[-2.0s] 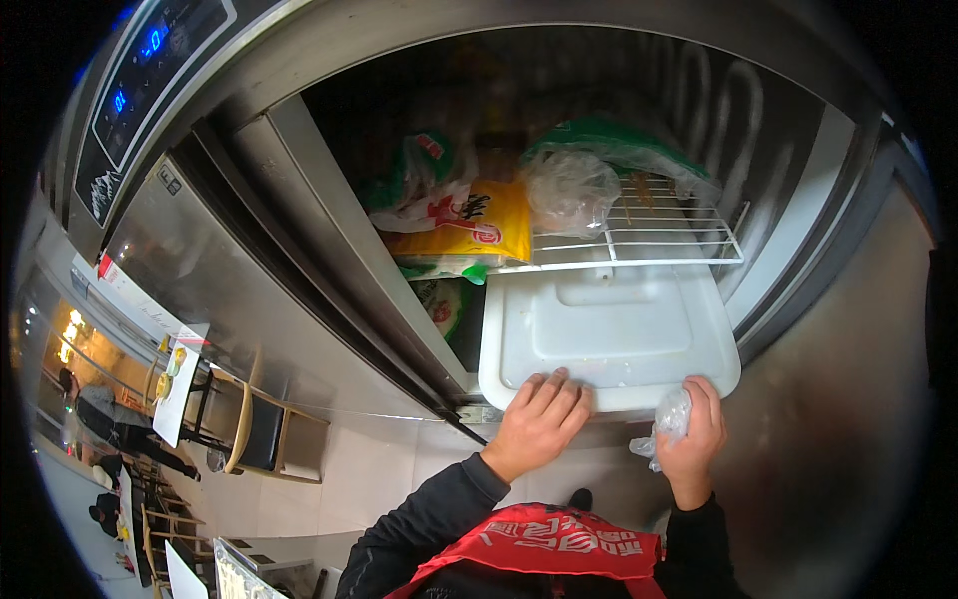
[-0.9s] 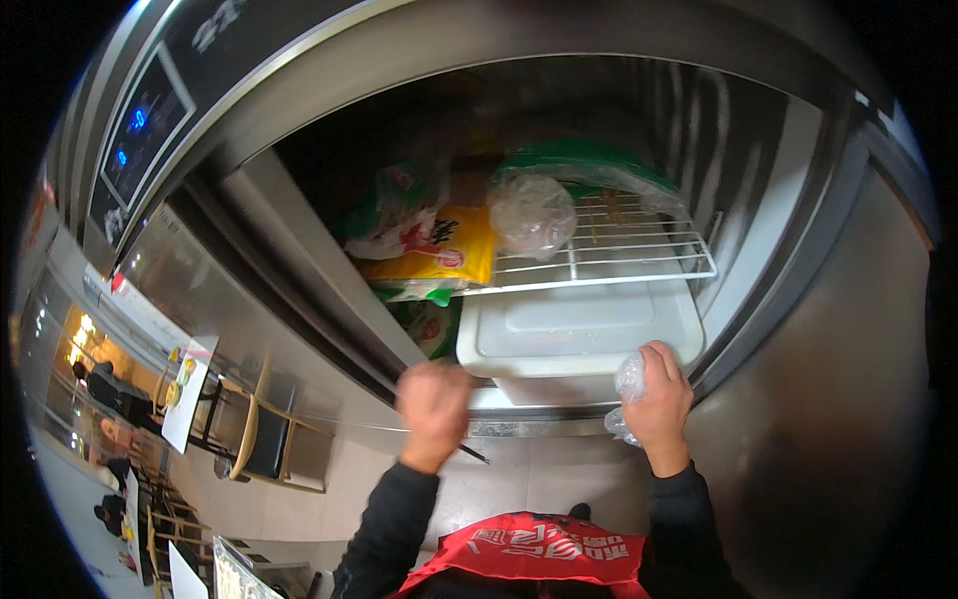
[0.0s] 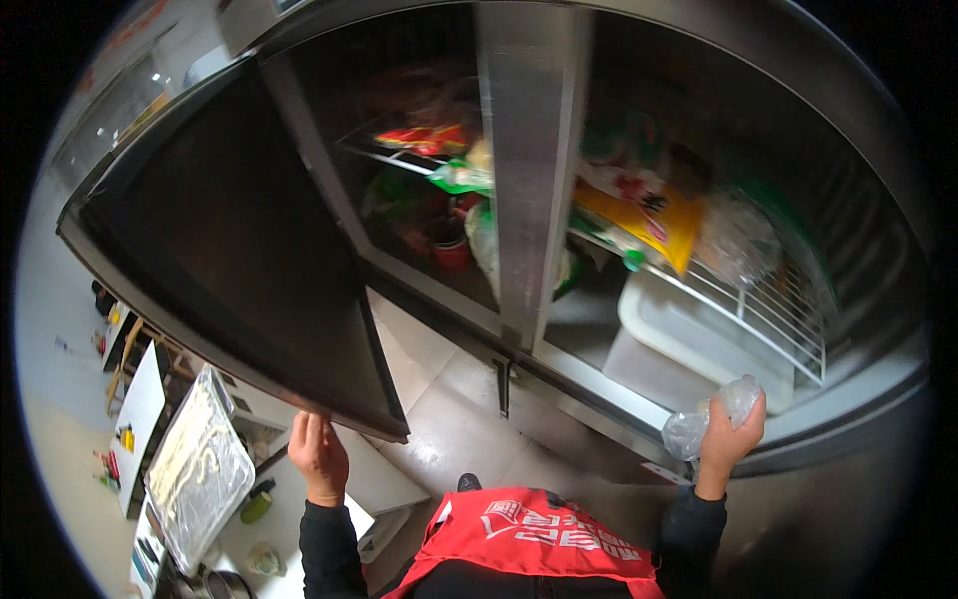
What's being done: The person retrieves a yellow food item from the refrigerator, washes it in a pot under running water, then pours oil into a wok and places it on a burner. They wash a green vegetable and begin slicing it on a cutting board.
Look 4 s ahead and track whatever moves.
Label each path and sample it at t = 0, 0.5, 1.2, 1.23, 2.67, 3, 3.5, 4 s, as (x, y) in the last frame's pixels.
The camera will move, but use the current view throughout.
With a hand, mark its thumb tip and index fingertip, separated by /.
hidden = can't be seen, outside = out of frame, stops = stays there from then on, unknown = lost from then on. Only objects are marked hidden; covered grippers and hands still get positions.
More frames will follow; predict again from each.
clear plastic bag with a small yellow piece: (709, 419) (519, 359) (519, 403) (530, 412) (478, 414) (435, 471) (325, 525) (289, 511)
steel fridge door with red and white notice: (239, 247) (187, 260) stops
folded yellow food sheet: hidden (483, 148) (516, 164) (517, 164) (453, 396) (394, 488) (301, 536) (271, 534)
clear plastic wrapper bag: hidden (483, 145) (516, 161) (518, 161) (457, 400) (398, 488) (301, 533) (271, 530)
left hand: (320, 420)/(321, 411) (297, 462)/(300, 461) (521, 162)/(520, 145) (524, 164)/(524, 151) (452, 411)/(438, 390) (396, 500)/(381, 493) (300, 547)/(302, 543) (292, 518)/(277, 508)
right hand: (719, 401)/(744, 379) (555, 353)/(570, 316) (553, 391)/(574, 368) (564, 398)/(588, 379) (504, 392)/(503, 367) (448, 446)/(447, 445) (328, 505)/(339, 496) (427, 479)/(434, 483)

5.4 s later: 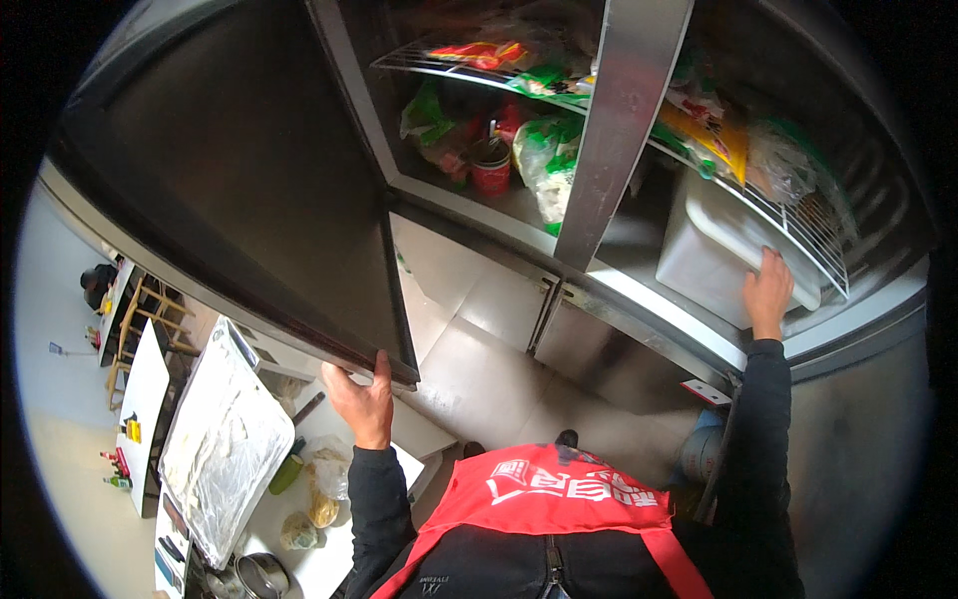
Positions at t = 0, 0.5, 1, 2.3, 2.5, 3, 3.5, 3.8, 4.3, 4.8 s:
steel fridge door with red and white notice: (239, 187) (347, 262) (345, 281) (483, 87) (482, 75) (477, 111) stops
steel fridge door with blue sticker: (853, 427) (853, 427) (853, 427) (853, 427) (823, 494) (776, 572) (726, 181) (722, 167) (701, 153) (503, 416)
left hand: (383, 354)/(351, 353) (423, 340)/(393, 339) (442, 337)/(413, 336) (548, 239)/(511, 199) (541, 232)/(520, 190) (564, 411)/(587, 380) (558, 242)/(519, 186) (566, 194)/(496, 149) (538, 200)/(490, 162) (583, 495)/(579, 474)
right hand: (754, 274)/(765, 247) (778, 259)/(788, 240) (778, 260)/(788, 241) unknown

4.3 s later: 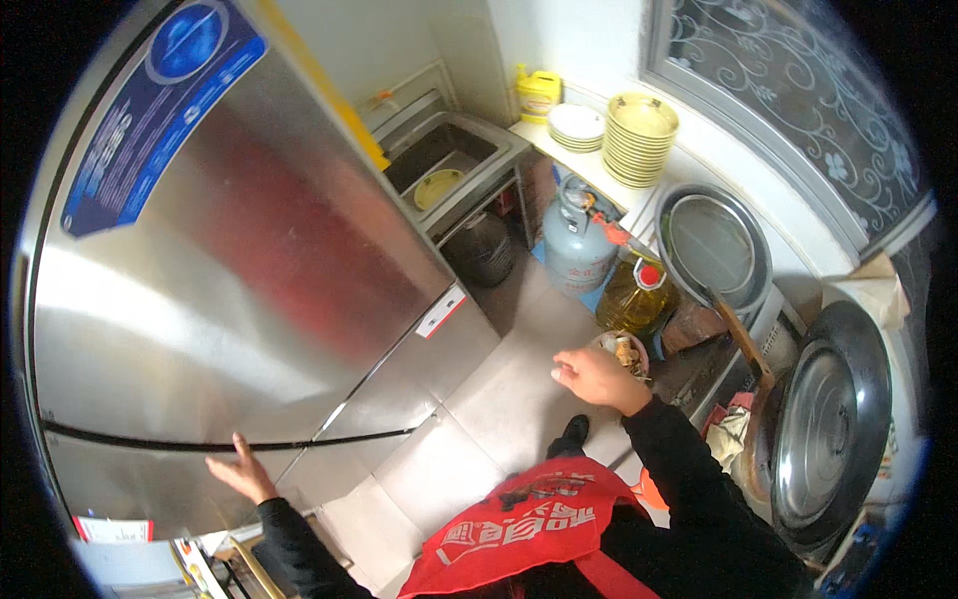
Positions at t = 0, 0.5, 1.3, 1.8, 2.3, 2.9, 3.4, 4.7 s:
steel fridge door with blue sticker: (225, 262) outside stops
left hand: (234, 435)/(206, 456) (509, 487)/(491, 476) outside outside outside outside outside outside
right hand: (557, 374)/(559, 363) (526, 410)/(524, 402) outside outside outside outside/(452, 598) outside outside

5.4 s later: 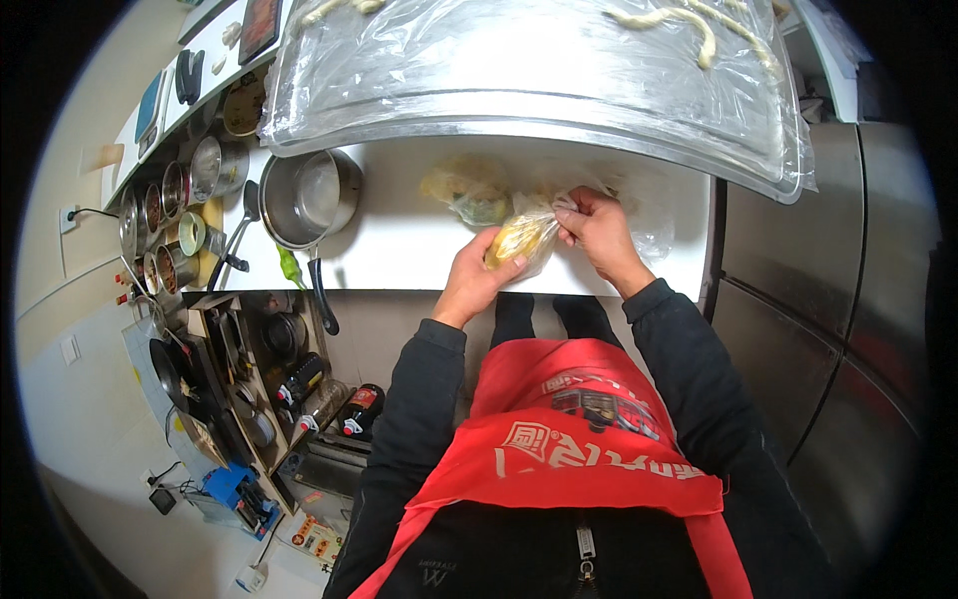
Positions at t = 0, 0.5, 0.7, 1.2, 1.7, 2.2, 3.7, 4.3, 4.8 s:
folded yellow food sheet: (516, 241) (541, 243) (532, 240) (539, 252) (532, 242) (552, 263) (559, 264) (612, 293) (546, 256)
clear plastic wrapper bag: (527, 234) (547, 224) (530, 227) (518, 234) (520, 255) (535, 265) (522, 268) (540, 217) (540, 217)
left hand: (523, 260)/(514, 238) (532, 235)/(526, 223) (518, 229)/(507, 237) (497, 239)/(497, 240) (487, 239)/(504, 249) (499, 264)/(489, 262) (495, 266)/(483, 268) (458, 175)/(455, 151) (405, 271)/(387, 248)
right hand: (558, 212)/(554, 208) (568, 224)/(563, 207) (567, 227)/(563, 226) (529, 262)/(540, 260) (535, 288)/(530, 252) (621, 272)/(619, 262) (566, 250)/(557, 245) (623, 297)/(618, 282) (562, 247)/(544, 237)

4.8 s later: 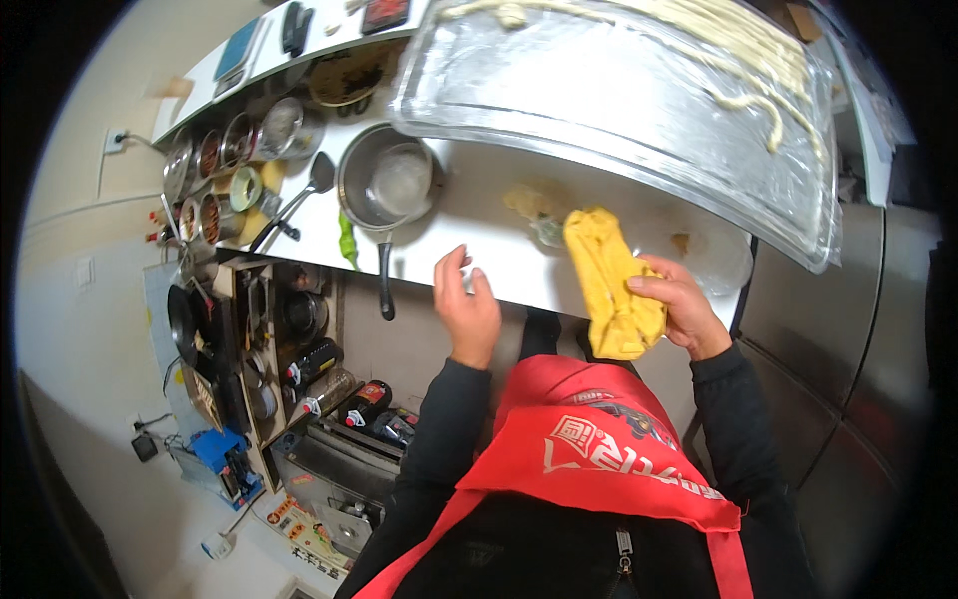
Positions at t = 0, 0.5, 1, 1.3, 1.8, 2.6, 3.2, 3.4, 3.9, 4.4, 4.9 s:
clear plastic bag with a small yellow piece: (696, 255) (696, 255) (696, 255) (696, 255) (682, 278) (658, 270) (664, 277) (665, 273) (683, 265) (671, 269) (658, 262)
folded yellow food sheet: (614, 285) (402, 180) stops
clear plastic wrapper bag: (632, 250) (632, 250) (632, 250) (632, 250) (628, 250) (637, 237) (656, 239) (653, 237) (671, 244) (656, 242) (650, 243)
left hand: (476, 274)/(464, 248) (398, 265)/(390, 259) (381, 268)/(374, 259) (513, 298)/(521, 280) (601, 251)/(596, 246) (623, 251)/(616, 245) (612, 246)/(613, 239) (610, 247)/(610, 242) (625, 266)/(626, 259) (620, 263)/(618, 252) (622, 271)/(596, 248)
right hand: (630, 279)/(613, 268) (387, 177)/(399, 180) (402, 209)/(407, 203) (692, 267)/(690, 253) (670, 250)/(670, 254) (642, 256)/(646, 243) (654, 263)/(659, 252) (661, 268)/(656, 250) (688, 256)/(683, 233) (671, 262)/(675, 237) (672, 254)/(683, 246)

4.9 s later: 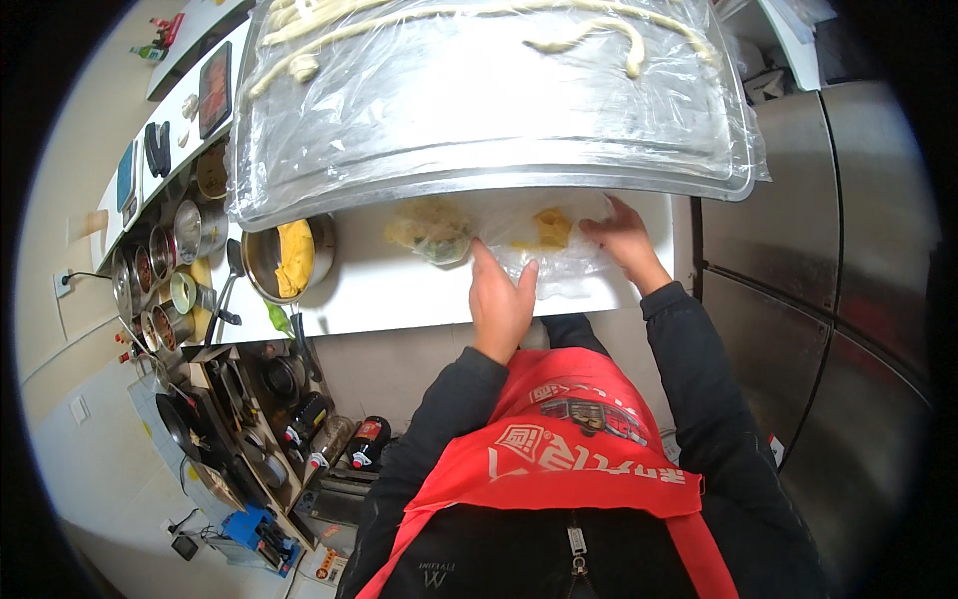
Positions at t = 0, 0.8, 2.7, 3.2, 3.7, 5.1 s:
clear plastic bag with a small yellow piece: (557, 243) (533, 207) (540, 190) (540, 190) (540, 190) hidden
folded yellow food sheet: (295, 256) (295, 256) (400, 347) (477, 317) (652, 382) (776, 500)
steel saucepan with black handle: (287, 256) (287, 256) (386, 341) (476, 307) (662, 372) (781, 498)
left hand: (525, 263)/(493, 247) (319, 313)/(291, 313) (380, 420)/(379, 431) (411, 373)/(402, 379) (618, 402)/(607, 403) (765, 499)/(763, 498)
right hand: (584, 221)/(597, 207) (559, 175)/(570, 158) (577, 246)/(582, 248) (657, 330)/(641, 341) (660, 451)/(650, 453) (791, 540)/(791, 534)

